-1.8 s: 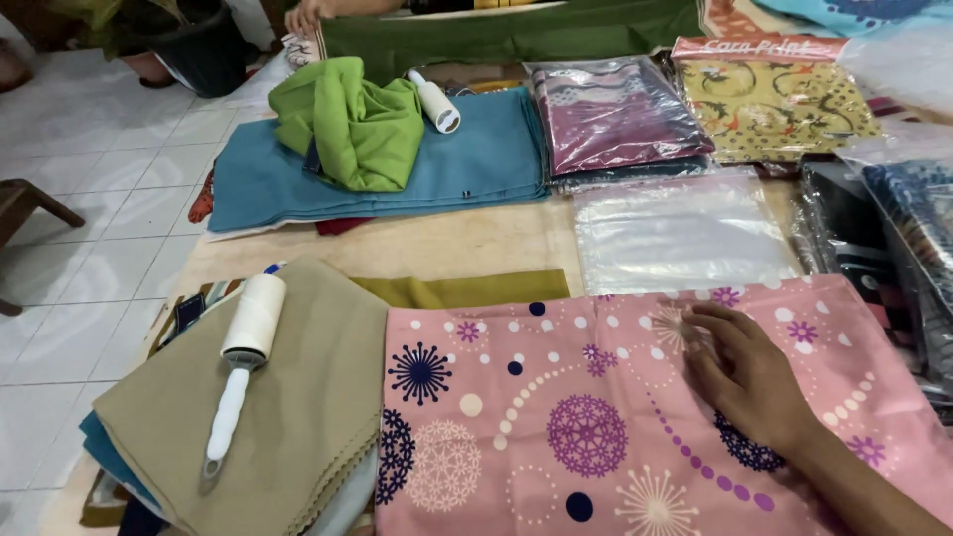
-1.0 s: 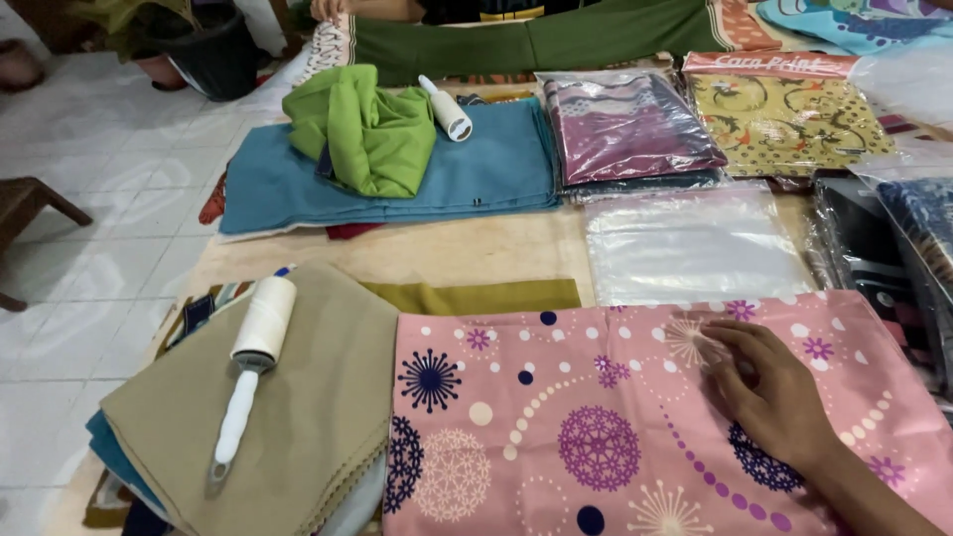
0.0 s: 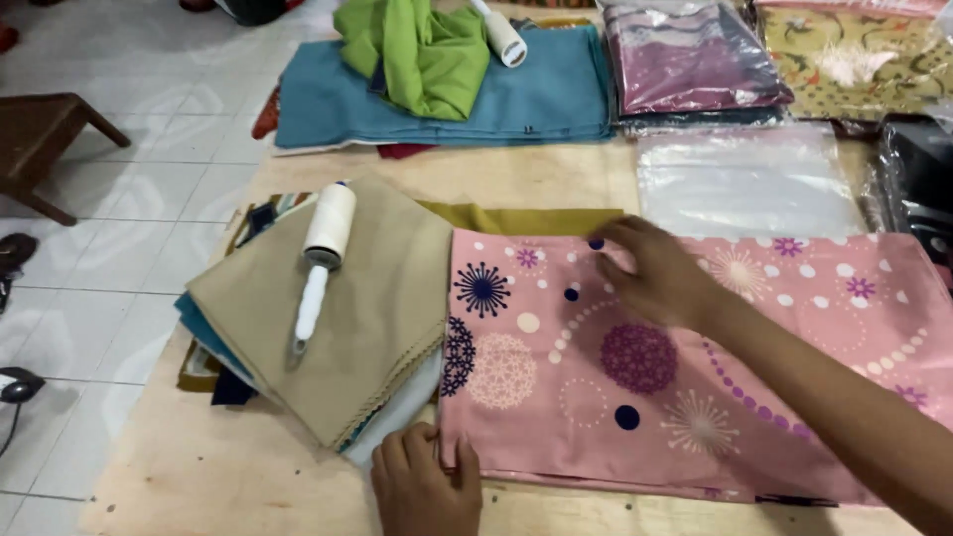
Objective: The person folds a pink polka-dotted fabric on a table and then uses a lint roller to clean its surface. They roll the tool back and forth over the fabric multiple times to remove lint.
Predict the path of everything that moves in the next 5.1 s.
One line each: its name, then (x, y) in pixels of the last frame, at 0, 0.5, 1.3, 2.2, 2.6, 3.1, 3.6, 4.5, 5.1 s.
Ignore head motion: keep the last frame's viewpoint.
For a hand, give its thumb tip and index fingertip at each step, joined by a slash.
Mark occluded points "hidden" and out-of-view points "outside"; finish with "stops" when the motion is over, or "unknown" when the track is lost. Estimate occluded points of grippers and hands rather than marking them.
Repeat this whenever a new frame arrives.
pink polka-dotted fabric: (685, 365) (685, 365) (689, 361) (754, 342) (760, 352) (762, 350) (762, 348) (812, 371) (819, 358)
left hand: (459, 437)/(437, 438) (463, 434)/(440, 440) (462, 440)/(452, 429) (862, 473)/(880, 462) outside outside outside (719, 262)/(708, 244) (710, 251)/(708, 221)
right hand: (596, 256)/(585, 243) (472, 237)/(476, 229) (462, 240)/(485, 230) (791, 211)/(760, 212) (867, 219)/(842, 229) (942, 230)/(929, 196) (949, 231)/(931, 205) (770, 487)/(781, 456) (722, 472)/(765, 445)

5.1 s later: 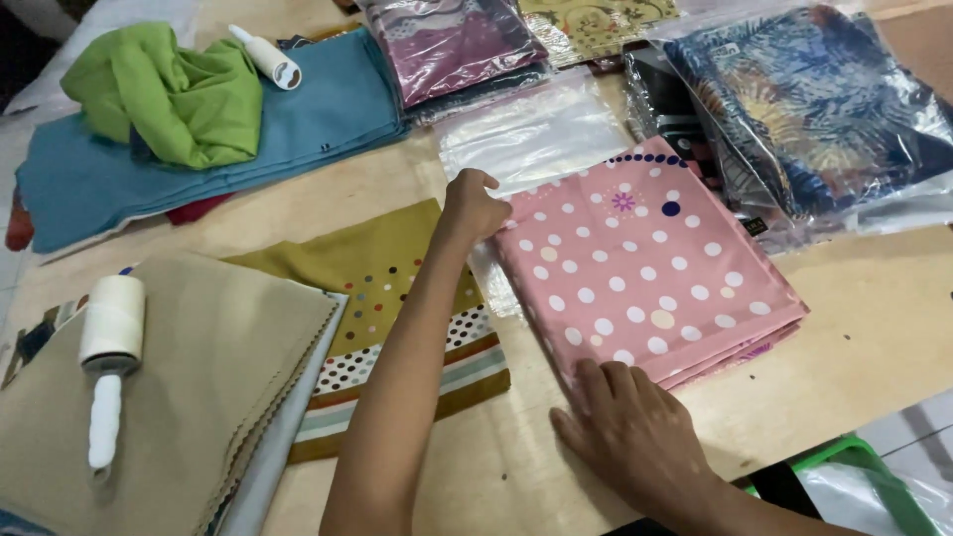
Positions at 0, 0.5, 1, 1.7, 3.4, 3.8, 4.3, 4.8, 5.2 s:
pink polka-dotted fabric: (643, 268) (644, 268) (555, 283) (535, 300) (477, 54) (496, 296) (500, 304) stops
white lint roller: (109, 366) (109, 366) (109, 366) (109, 366) (109, 366) (109, 366) (109, 366) (71, 349) (509, 316)
left hand: (500, 215)/(494, 187) (493, 217)/(483, 196) (402, 246)/(390, 220) (398, 357)/(390, 319) (249, 70)/(243, 76) (426, 436)/(437, 433) (172, 434)/(77, 421) (117, 426)/(102, 448) (481, 429)/(469, 410)
right hand: (558, 411)/(582, 372) (620, 406)/(604, 410) (518, 422)/(518, 422) (679, 389)/(666, 364) outside/(679, 2) (642, 341)/(629, 322) (526, 350)/(511, 331) (407, 415)/(403, 409) (469, 387)/(441, 388)

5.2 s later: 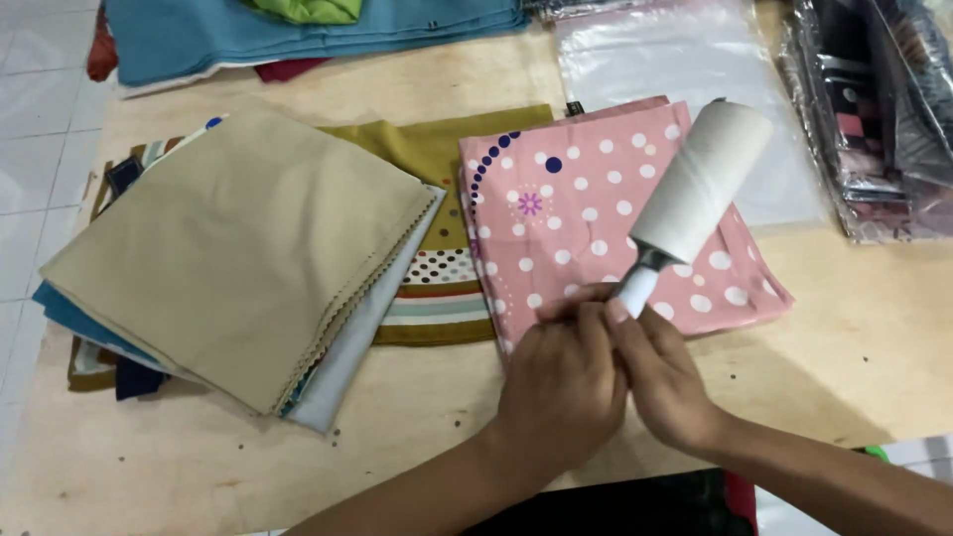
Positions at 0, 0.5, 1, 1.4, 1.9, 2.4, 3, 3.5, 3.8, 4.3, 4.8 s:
white lint roller: (663, 241) (599, 241) (529, 95) (573, 257) (596, 56) (626, 222) (710, 124) (713, 135) (725, 126) (725, 138) (667, 168)
left hand: (616, 351)/(600, 329) (648, 372)/(691, 349) (648, 373)/(697, 347) (649, 375)/(697, 345) (684, 374)/(722, 344) (560, 234)/(507, 179) (548, 211)/(505, 151) (523, 204)/(481, 150) (546, 202)/(509, 127) (555, 225)/(518, 168) (555, 225)/(516, 167)
right hand: (611, 305)/(565, 302) (642, 252)/(635, 239) (564, 108)/(580, 109) (608, 249)/(598, 223) (623, 104)/(642, 100) (676, 253)/(672, 216) (715, 190)/(733, 169) (741, 180)/(748, 173) (744, 187)/(753, 157) (745, 190)/(760, 162) (709, 222)/(711, 175)

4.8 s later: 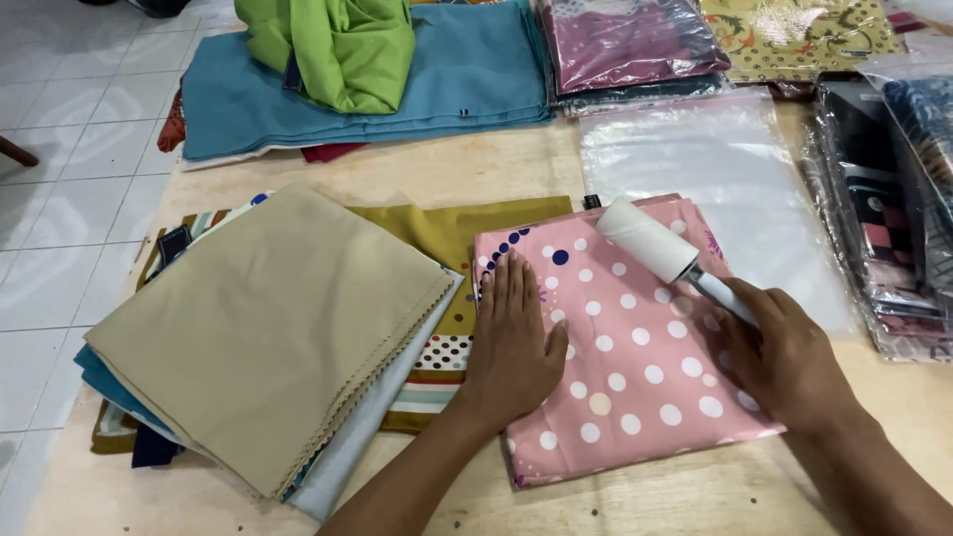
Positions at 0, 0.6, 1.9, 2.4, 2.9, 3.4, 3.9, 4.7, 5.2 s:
white lint roller: (681, 266) (723, 246) (718, 251) (698, 271) (721, 266) (699, 247) (695, 244) (722, 237) (730, 233)
left hand: (563, 322)/(528, 261) (546, 305)/(521, 247) (544, 304)/(515, 245) (543, 298)/(514, 245) (543, 298)/(514, 245) (544, 295)/(516, 237) (545, 298)/(514, 240) (545, 307)/(509, 247) (544, 312)/(507, 252)
right hand: (722, 326)/(725, 278) (755, 305)/(763, 265) (737, 289)/(751, 261) (733, 302)/(732, 275) (754, 308)/(756, 276) (730, 287)/(739, 250) (737, 295)/(736, 255) (756, 292)/(761, 254) (764, 300)/(770, 256)

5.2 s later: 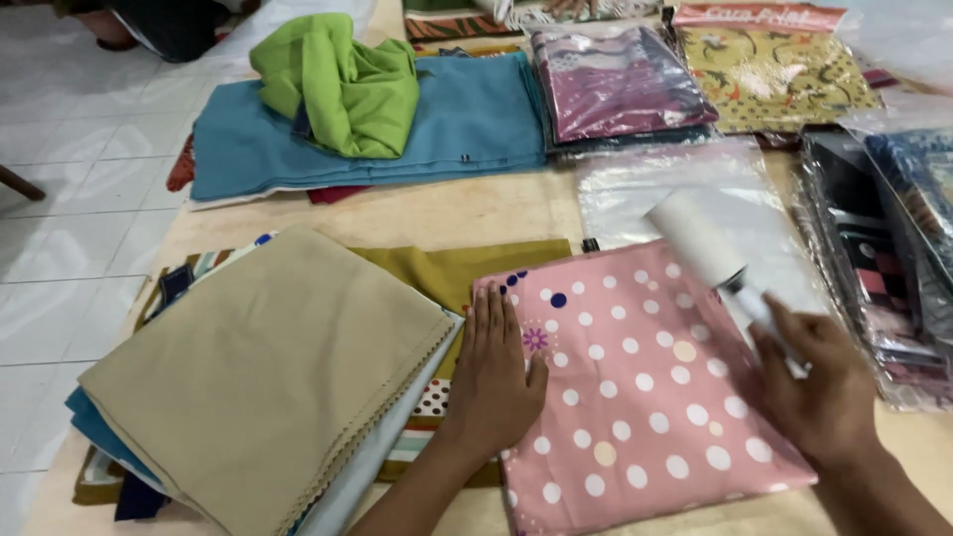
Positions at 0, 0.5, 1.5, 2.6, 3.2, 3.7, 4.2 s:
white lint roller: (724, 275) (757, 257) (733, 338) outside outside (674, 465) (693, 345)
left hand: (543, 354)/(506, 294) (541, 357)/(505, 297) (538, 359)/(500, 300) (504, 335)/(521, 303) (508, 337)/(528, 307) (509, 344)/(527, 313) (552, 365)/(545, 313)
right hand: (761, 341)/(764, 298) (784, 318)/(797, 281) (774, 399)/(789, 372) (704, 532)/(663, 504) outside/(671, 497) (738, 486)/(715, 444) (736, 359)/(725, 337)

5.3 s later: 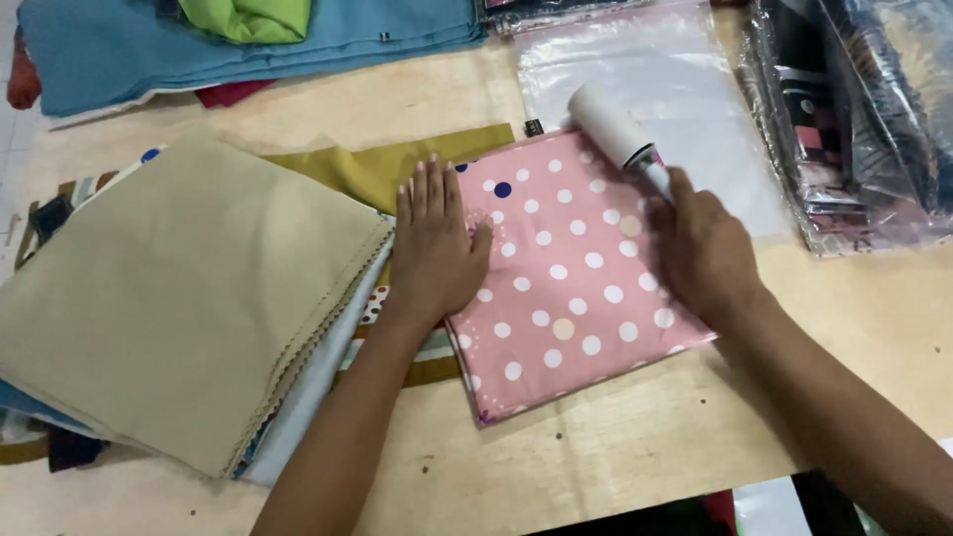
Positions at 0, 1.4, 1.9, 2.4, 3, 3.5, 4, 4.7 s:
white lint roller: (636, 153) (700, 164) (740, 195) (769, 204) (762, 273) (782, 316) (764, 318) (855, 307)
left hand: (486, 220)/(448, 162) (489, 221)/(447, 163) (507, 219)/(471, 139) (542, 310)/(504, 237) (539, 312)/(502, 237) (545, 309)/(504, 229) (547, 331)/(514, 259) (544, 317)/(516, 247)
right hand: (658, 205)/(672, 172) (716, 231)/(726, 191) (764, 258)/(763, 229) (782, 269)/(786, 242) (782, 339)/(776, 313) (792, 375)/(810, 350) (764, 370)/(785, 348) (851, 362)/(881, 342)

